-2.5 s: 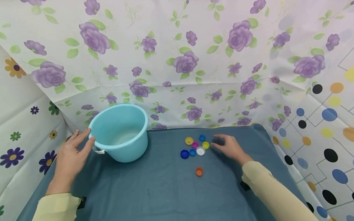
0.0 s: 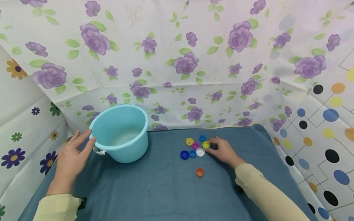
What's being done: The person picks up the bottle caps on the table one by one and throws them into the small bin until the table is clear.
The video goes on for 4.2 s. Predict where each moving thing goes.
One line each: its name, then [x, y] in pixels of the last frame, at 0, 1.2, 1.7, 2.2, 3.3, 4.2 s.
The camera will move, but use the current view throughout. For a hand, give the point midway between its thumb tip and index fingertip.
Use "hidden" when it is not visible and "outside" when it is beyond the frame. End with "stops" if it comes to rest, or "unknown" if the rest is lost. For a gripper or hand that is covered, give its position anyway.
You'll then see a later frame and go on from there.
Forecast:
yellow-green bottle cap: [206, 145] [199, 129] [186, 122] [162, 115] [128, 124] [133, 135]
right hand: [203, 145] [197, 130] [184, 124] [161, 118] [127, 125] [127, 127]

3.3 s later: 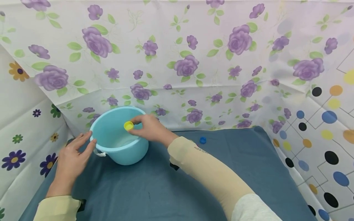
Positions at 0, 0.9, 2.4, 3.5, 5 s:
yellow-green bottle cap: [128, 126] [134, 137] stops
right hand: [128, 127] [128, 129] [185, 119] [204, 135] [200, 140]

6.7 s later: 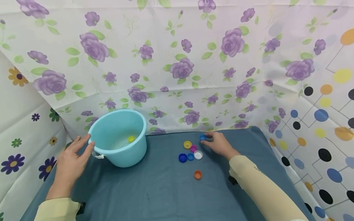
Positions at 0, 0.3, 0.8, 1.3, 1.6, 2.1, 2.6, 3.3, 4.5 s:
light blue bottle cap: [202, 138] [201, 137] [194, 132] [178, 126] [168, 123] [150, 121] [136, 124] [129, 129] [119, 147]
right hand: [200, 137] [198, 137] [191, 134] [176, 128] [166, 125] [148, 123] [135, 125] [129, 129] [131, 129]

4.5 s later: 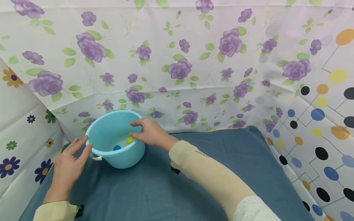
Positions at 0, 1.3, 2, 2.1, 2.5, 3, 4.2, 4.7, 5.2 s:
orange bottle cap: [197, 176] [197, 176] [197, 176] [197, 176] [197, 176] [197, 176] [198, 167] [198, 155] [190, 141]
right hand: [129, 130] [179, 132] [193, 159] [194, 162] [195, 172] [194, 174] [195, 168] [195, 156] [188, 143]

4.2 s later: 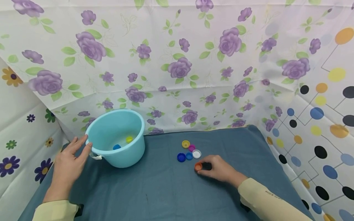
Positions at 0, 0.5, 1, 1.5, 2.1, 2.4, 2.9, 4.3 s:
orange bottle cap: [198, 166] [198, 154] [190, 140] [181, 135] [170, 130] [162, 127] [149, 125] [124, 133]
right hand: [195, 167] [194, 155] [187, 142] [178, 137] [168, 133] [160, 130] [147, 128] [123, 135]

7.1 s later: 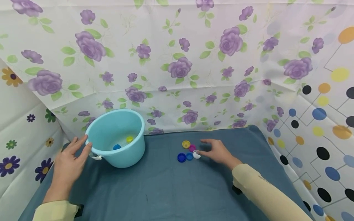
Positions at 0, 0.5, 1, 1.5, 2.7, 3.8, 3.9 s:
white bottle cap: [196, 155] [196, 155] [196, 155] [197, 154] [200, 146] [196, 137] [194, 136]
right hand: [197, 145] [197, 152] [195, 154] [194, 154] [197, 147] [193, 138] [191, 137]

